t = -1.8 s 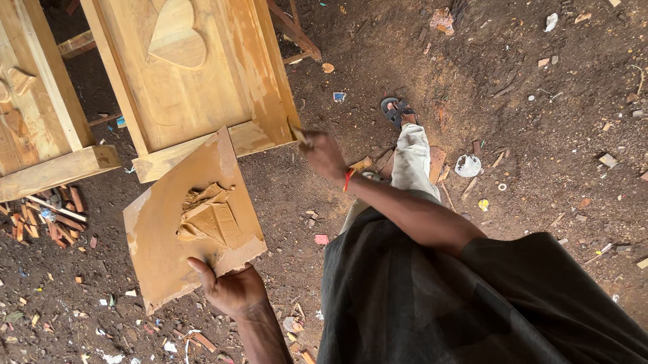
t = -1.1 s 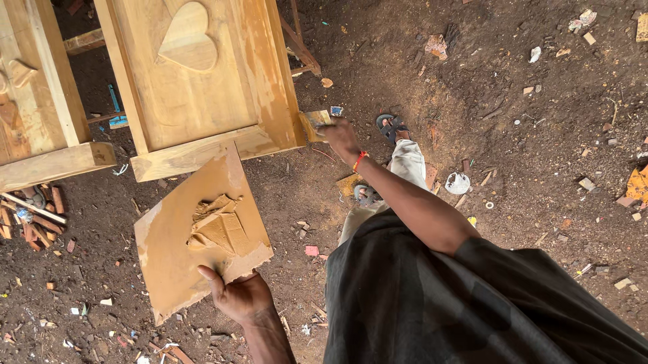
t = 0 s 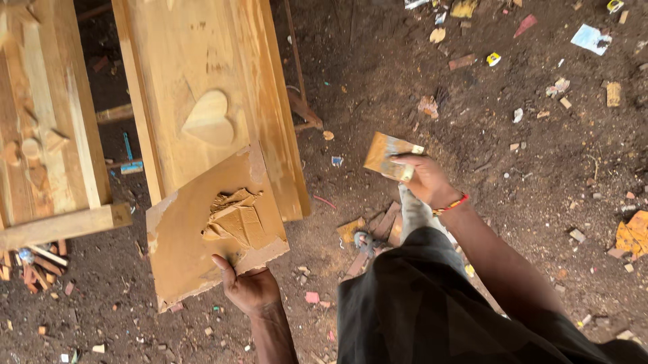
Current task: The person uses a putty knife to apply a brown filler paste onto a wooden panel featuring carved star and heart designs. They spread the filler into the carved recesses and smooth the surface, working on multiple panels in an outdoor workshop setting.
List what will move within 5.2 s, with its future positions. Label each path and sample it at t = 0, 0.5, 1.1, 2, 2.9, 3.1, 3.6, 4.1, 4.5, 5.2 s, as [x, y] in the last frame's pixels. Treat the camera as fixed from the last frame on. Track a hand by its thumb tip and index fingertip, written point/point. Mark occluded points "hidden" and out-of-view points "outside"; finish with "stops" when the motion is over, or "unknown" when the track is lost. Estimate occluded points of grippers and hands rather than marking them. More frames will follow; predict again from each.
flat board with brown filler paste: [217, 226] [238, 54] outside outside outside outside outside outside outside outside
metal putty knife blade: [393, 157] [458, 15] outside outside outside outside outside outside outside outside
left hand: [213, 261]/[218, 236] [233, 80]/[240, 66] outside outside outside outside outside outside outside outside
right hand: [399, 159]/[392, 152] [463, 12]/[455, 10] outside outside outside outside outside outside outside outside

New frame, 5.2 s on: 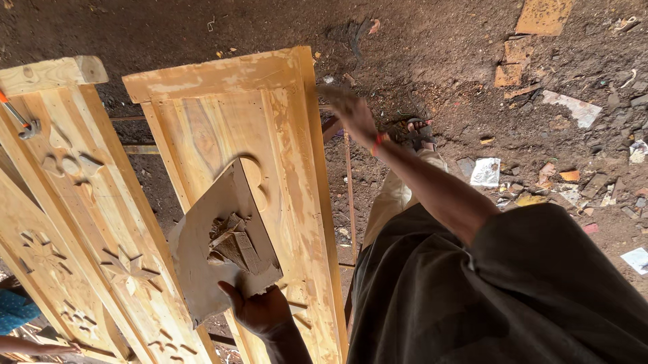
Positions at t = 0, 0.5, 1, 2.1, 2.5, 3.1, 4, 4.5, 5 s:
flat board with brown filler paste: [225, 245] [232, 249] [238, 254] [258, 261] [256, 266] [256, 265] [261, 283] [269, 316] [266, 330]
metal putty knife blade: [330, 96] [325, 126] [339, 142] [334, 80] [327, 110] [345, 95] [338, 143] [330, 111] [338, 214]
left hand: [220, 289]/[238, 270] [227, 293]/[236, 265] [235, 298]/[251, 278] [254, 305]/[273, 288] [253, 309]/[272, 289] [253, 308]/[271, 287] [258, 325]/[277, 314] [265, 356]/[274, 328] outside/[276, 347]
right hand: [334, 99]/[322, 93] [329, 121]/[317, 112] [341, 147]/[323, 141] [342, 82]/[331, 77] [334, 97]/[320, 93] [338, 96]/[328, 89] [340, 156]/[326, 148] [336, 119]/[332, 112] [344, 216]/[329, 218]

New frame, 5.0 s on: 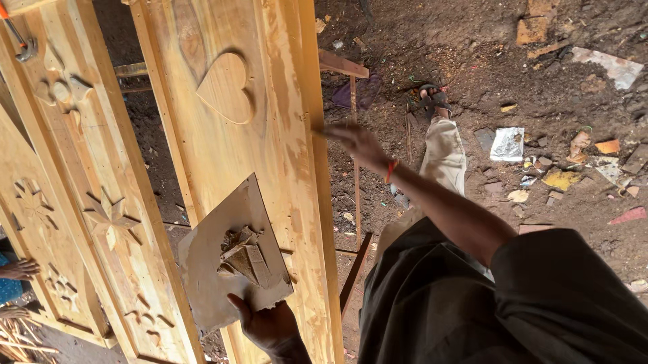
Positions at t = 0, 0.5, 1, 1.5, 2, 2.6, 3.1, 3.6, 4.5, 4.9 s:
flat board with brown filler paste: [236, 256] [246, 264] [244, 260] [242, 259] [243, 257] [246, 259] [248, 280] [246, 315] [254, 331] outside
metal putty knife blade: [331, 132] [323, 160] [337, 131] [324, 88] [328, 104] [324, 64] [338, 216] [339, 237] [350, 246] [348, 293]
left hand: [228, 300]/[247, 277] [238, 306]/[254, 282] [235, 303]/[250, 278] [234, 304]/[247, 276] [236, 302]/[249, 277] [238, 304]/[250, 276] [242, 324]/[252, 300] [239, 356]/[249, 329] outside/[257, 344] outside
right hand: [339, 136]/[321, 135] [327, 158]/[312, 144] [338, 135]/[321, 131] [332, 94]/[314, 85] [339, 116]/[325, 106] [334, 71]/[321, 63] [342, 211]/[329, 207] [344, 230]/[332, 219] [351, 248]/[339, 243] [353, 291]/[339, 287]

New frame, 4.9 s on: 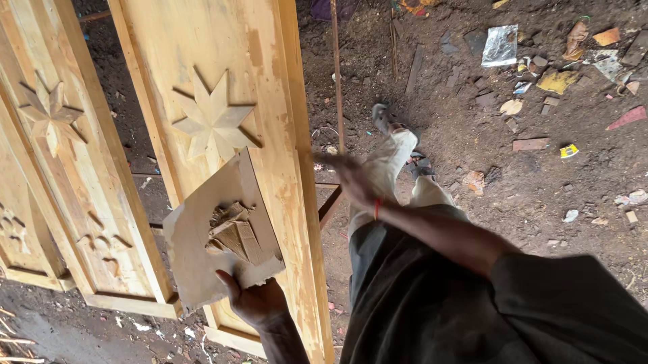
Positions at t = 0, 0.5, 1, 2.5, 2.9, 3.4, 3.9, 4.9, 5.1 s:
flat board with brown filler paste: [224, 234] [241, 275] [244, 275] [248, 290] [250, 302] [248, 324] [258, 349] [259, 359] [261, 357]
metal putty knife blade: [325, 159] [315, 122] [329, 178] [332, 125] [319, 145] [330, 258] [342, 240] [338, 281] [325, 216]
left hand: [219, 276]/[232, 251] [237, 318]/[248, 292] [239, 316]/[251, 291] [246, 332]/[255, 305] [248, 343]/[258, 316] outside/[257, 338] outside/[263, 358] outside outside
right hand: [331, 156]/[314, 150] [320, 125]/[306, 118] [328, 173]/[314, 167] [336, 132]/[327, 119] [322, 149]/[310, 144] [336, 253]/[322, 251] [341, 241]/[327, 232] [340, 278]/[325, 271] [334, 224]/[325, 214]

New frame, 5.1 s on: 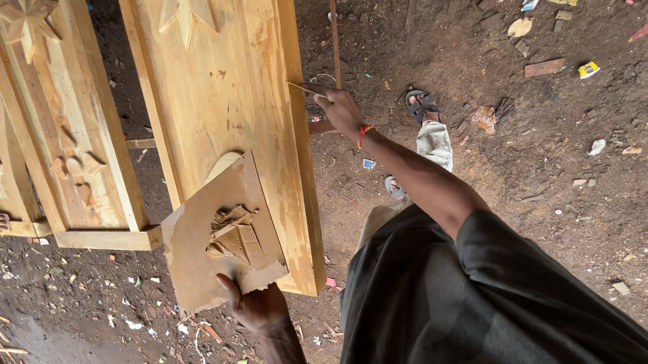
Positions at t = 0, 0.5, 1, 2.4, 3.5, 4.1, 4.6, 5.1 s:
flat board with brown filler paste: [225, 236] [224, 234] [222, 237] [231, 240] [228, 253] [231, 274] [235, 287] [247, 334]
metal putty knife blade: [308, 90] [327, 167] [332, 152] [333, 202] [330, 157] [319, 204] [324, 194] [322, 238]
left hand: [218, 280]/[227, 254] [218, 277]/[227, 250] [219, 281]/[228, 254] [225, 284]/[234, 259] [224, 297]/[232, 269] [225, 320]/[235, 290] [230, 329]/[238, 302] outside/[245, 349]
right hand: [319, 100]/[308, 88] [329, 163]/[312, 161] [334, 160]/[318, 156] [333, 194]/[315, 192] [329, 164]/[317, 157] [325, 192]/[316, 182] [326, 199]/[317, 194] [327, 246]/[318, 237]

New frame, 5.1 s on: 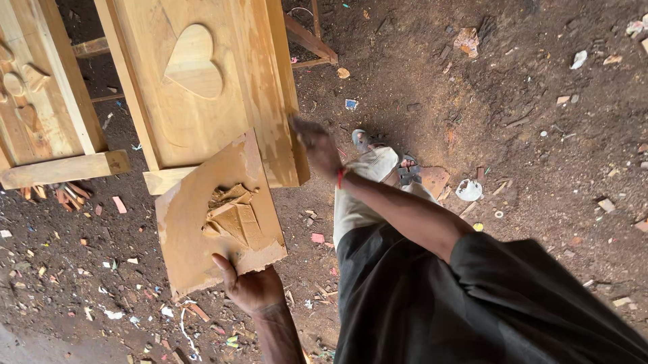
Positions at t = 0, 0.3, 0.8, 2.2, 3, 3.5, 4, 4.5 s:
flat board with brown filler paste: [220, 216] [211, 236] [198, 221] [202, 225] [165, 257] [110, 161] [74, 171] [115, 227]
metal putty knife blade: [302, 126] [306, 113] [317, 140] [317, 156] [367, 177] [372, 213] [323, 287] [279, 298]
left hand: [213, 262]/[220, 235] [202, 279]/[210, 252] [184, 264]/[193, 239] [188, 268]/[198, 242] [167, 295]/[167, 271] [98, 201]/[113, 176] [58, 203]/[75, 180] [111, 249]/[124, 235]
right hand: [308, 136]/[297, 125] [314, 119]/[304, 110] [316, 137]/[306, 129] [315, 157]/[302, 154] [373, 176]/[366, 172] [370, 221]/[377, 208] [322, 296]/[330, 284] [278, 307]/[285, 296]

